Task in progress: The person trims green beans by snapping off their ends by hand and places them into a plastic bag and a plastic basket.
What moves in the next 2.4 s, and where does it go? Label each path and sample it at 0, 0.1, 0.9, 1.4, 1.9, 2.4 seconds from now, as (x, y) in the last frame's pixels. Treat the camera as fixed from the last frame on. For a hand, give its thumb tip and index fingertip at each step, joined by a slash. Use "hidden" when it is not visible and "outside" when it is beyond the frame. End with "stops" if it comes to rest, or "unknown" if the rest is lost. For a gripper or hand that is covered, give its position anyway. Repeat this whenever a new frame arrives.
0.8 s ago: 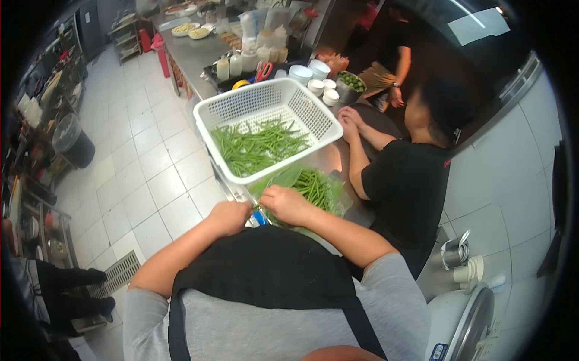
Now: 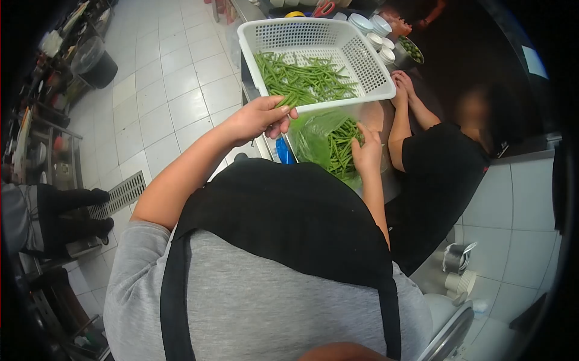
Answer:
small bunch of green beans: (284, 105) (289, 109) (280, 98) (285, 90) (288, 93) (290, 108)
left hand: (290, 108)/(295, 118) (291, 114)/(294, 125) (288, 83)/(295, 89) (290, 69)/(295, 68) (292, 79)/(298, 78) (292, 92)/(299, 97)
right hand: (356, 136)/(361, 124) (343, 131)/(346, 115) (352, 131)/(350, 131) (300, 122)/(298, 117) (292, 127)/(279, 127) (296, 132)/(284, 135)

